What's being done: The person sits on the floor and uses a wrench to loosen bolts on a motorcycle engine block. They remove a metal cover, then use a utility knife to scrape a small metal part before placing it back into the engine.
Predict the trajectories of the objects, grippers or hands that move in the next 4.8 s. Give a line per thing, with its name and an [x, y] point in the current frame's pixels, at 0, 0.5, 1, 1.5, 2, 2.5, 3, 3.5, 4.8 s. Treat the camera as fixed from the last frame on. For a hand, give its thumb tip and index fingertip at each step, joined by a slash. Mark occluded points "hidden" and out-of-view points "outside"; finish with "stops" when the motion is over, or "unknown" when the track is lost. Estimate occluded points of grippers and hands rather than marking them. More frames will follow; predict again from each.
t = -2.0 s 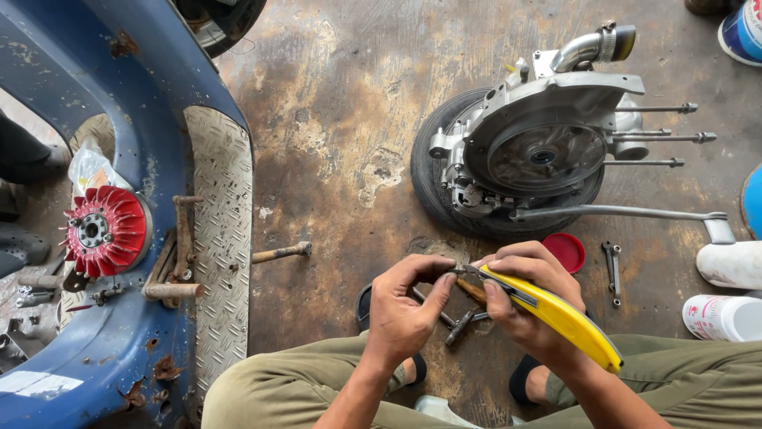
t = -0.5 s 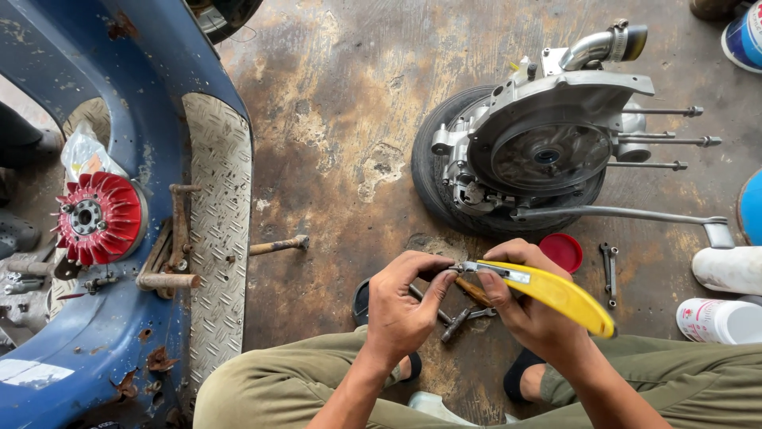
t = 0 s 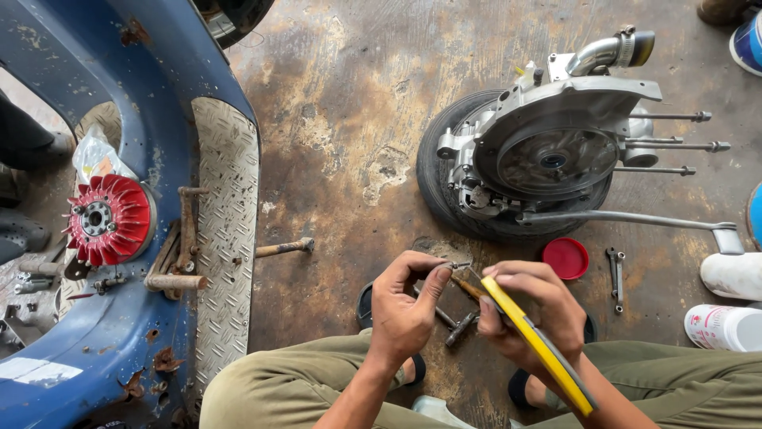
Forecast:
yellow utility knife: [537, 341] [534, 340] [536, 341] [541, 338] [542, 344] [542, 344] [544, 345] [543, 343] [552, 336]
left hand: [448, 273]/[446, 269] [450, 279]/[448, 275] [448, 279]/[450, 277] [455, 284]/[455, 278] stops
right hand: [487, 298]/[506, 278] [479, 303]/[492, 284] [481, 299]/[492, 282] [484, 298]/[495, 277] [483, 302]/[494, 284] [484, 302]/[494, 287] [484, 301]/[493, 288] [483, 305]/[493, 286] [486, 299]/[502, 280]

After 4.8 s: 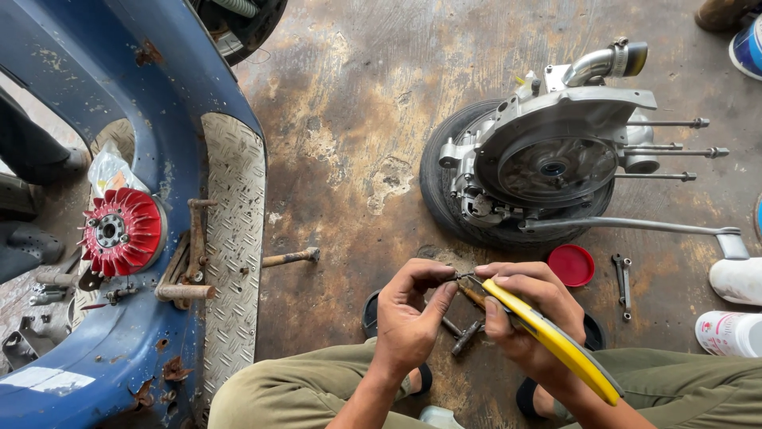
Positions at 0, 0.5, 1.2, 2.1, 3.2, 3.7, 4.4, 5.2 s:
yellow utility knife: [551, 336] [543, 329] [556, 324] [526, 312] [565, 302] [536, 314] [533, 322] [527, 324]
small metal bolt-like part: [461, 276] [458, 275] [455, 277] [460, 286] [444, 274] [437, 268] [444, 279] [444, 278]
left hand: [454, 289]/[452, 276] [453, 292]/[446, 281] [448, 291]/[443, 278] [454, 295]/[456, 282] [442, 286]/[438, 273] [435, 288]/[425, 267] [454, 302]/[443, 264] [453, 302]/[441, 264]
right hand: [486, 301]/[501, 282] [477, 299]/[490, 277] [497, 291]/[510, 271] [477, 292]/[484, 258] [534, 266]/[523, 230] [471, 288]/[487, 258] [463, 297]/[473, 278] [462, 299]/[469, 280]

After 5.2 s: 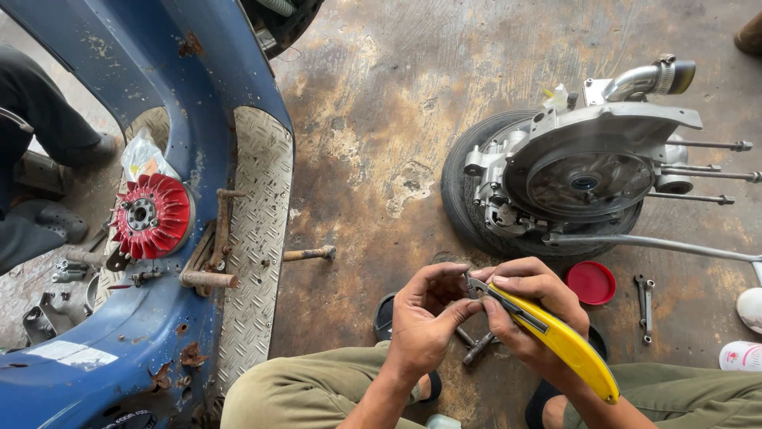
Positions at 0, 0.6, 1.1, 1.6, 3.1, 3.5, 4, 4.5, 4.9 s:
yellow utility knife: [555, 336] [555, 340] [555, 342] [559, 336] [536, 334] [516, 336] [507, 339] [504, 339] [526, 333]
left hand: [477, 308]/[467, 269] [479, 310]/[468, 271] [481, 307]/[467, 270] [482, 307]/[467, 272] [467, 293]/[472, 278] [462, 288]/[463, 290] [468, 295]/[467, 293] [468, 280]/[444, 306] [475, 299]/[473, 268]
right hand: [488, 306]/[498, 287] [491, 305]/[509, 289] [488, 308]/[501, 289] [492, 303]/[501, 286] [493, 293]/[483, 277] [487, 295]/[480, 280] [474, 299]/[472, 285] [479, 299]/[475, 280] [494, 292]/[491, 275]

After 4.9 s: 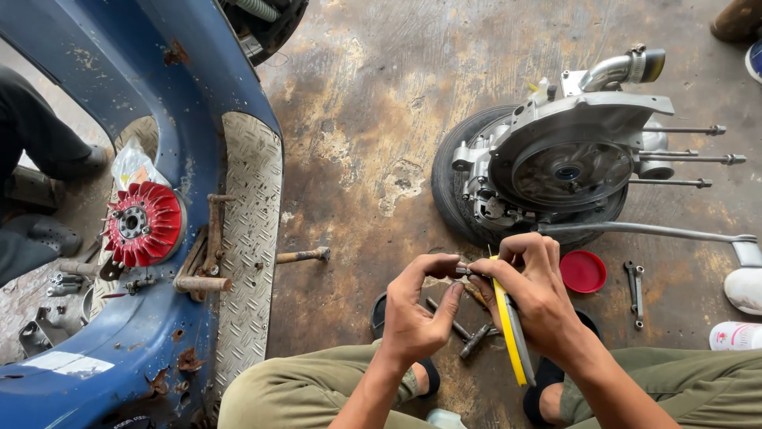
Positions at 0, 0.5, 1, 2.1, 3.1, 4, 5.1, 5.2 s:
yellow utility knife: [511, 322] [510, 325] [578, 304] [555, 290] [555, 285] [559, 302] [568, 309] [558, 310]
left hand: [459, 290]/[456, 260] [449, 278]/[458, 270] [447, 284]/[446, 265] [449, 288]/[453, 262] [452, 296]/[455, 273] [456, 295]/[460, 273] stops
right hand: [479, 283]/[475, 267] [478, 286]/[471, 269] [503, 277]/[512, 265] [488, 289]/[489, 263] [488, 292]/[483, 269] [485, 298]/[487, 274] [490, 296]/[496, 274] [485, 301]/[490, 278]

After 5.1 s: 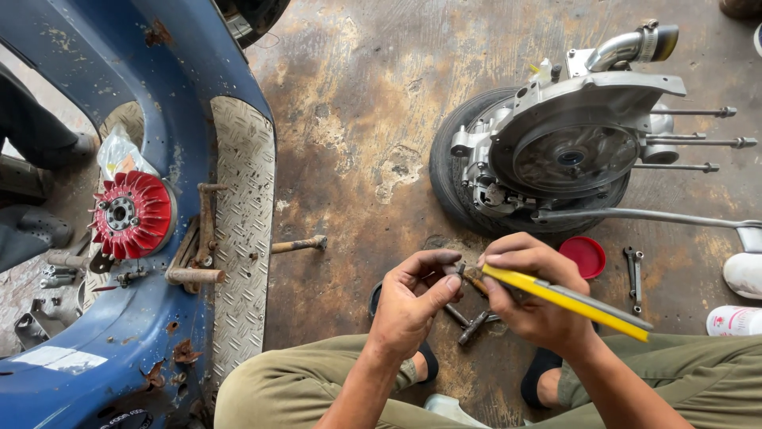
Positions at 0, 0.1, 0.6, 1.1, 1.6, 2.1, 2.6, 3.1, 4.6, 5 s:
yellow utility knife: [564, 299] [555, 301] [567, 302] [561, 299] [562, 281] [493, 313] [486, 319] [487, 314] [493, 259] [493, 259]
small metal bolt-like part: [460, 271] [459, 269] [458, 268] [459, 268] [445, 265] [444, 255] [448, 252] [436, 260] [479, 230] [493, 223]
left hand: [455, 286]/[455, 257] [456, 286]/[460, 259] [452, 284]/[454, 260] [453, 284]/[455, 262] [441, 270]/[438, 255] [435, 256]/[434, 245] [438, 258]/[442, 243] [426, 257]/[433, 253] [473, 235]/[473, 230] [496, 229]/[491, 228]
right hand: [485, 286]/[491, 264] [480, 292]/[485, 268] [485, 290]/[491, 266] [482, 289]/[488, 265] [490, 265]/[497, 245] [455, 262]/[452, 250] [458, 258]/[459, 251] [446, 275]/[444, 256] [484, 224]/[476, 231] [498, 222]/[485, 232]

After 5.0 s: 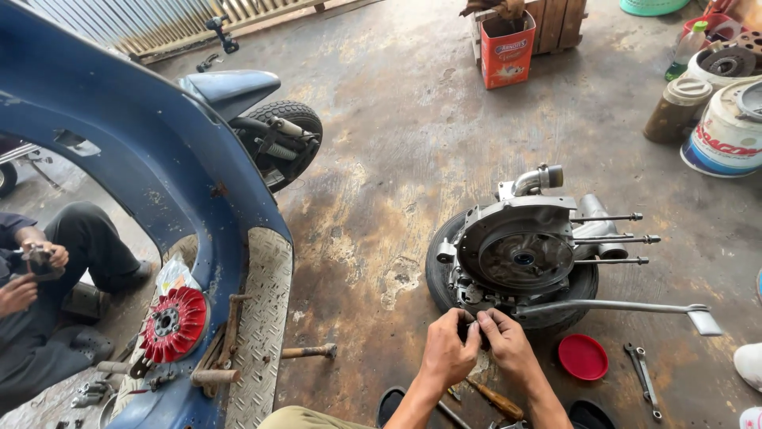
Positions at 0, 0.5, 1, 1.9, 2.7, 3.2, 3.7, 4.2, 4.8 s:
small metal bolt-like part: [475, 319] [490, 318] [505, 315] [489, 311] [499, 313] [497, 307] [502, 302] stops
left hand: [474, 326]/[472, 324] [490, 325]/[488, 320] [504, 323]/[503, 322] [490, 318]/[486, 319] [456, 316]/[454, 302] [446, 325]/[445, 312] [445, 329]/[445, 316] [452, 327]/[451, 315] [452, 326]/[453, 314]
right hand: [481, 318]/[472, 329] [495, 312]/[488, 330] [512, 313]/[509, 328] [501, 314]/[490, 308] [507, 313]/[509, 312] [507, 300]/[512, 303] [512, 293]/[514, 302] [509, 292]/[510, 301] [508, 295]/[508, 298]

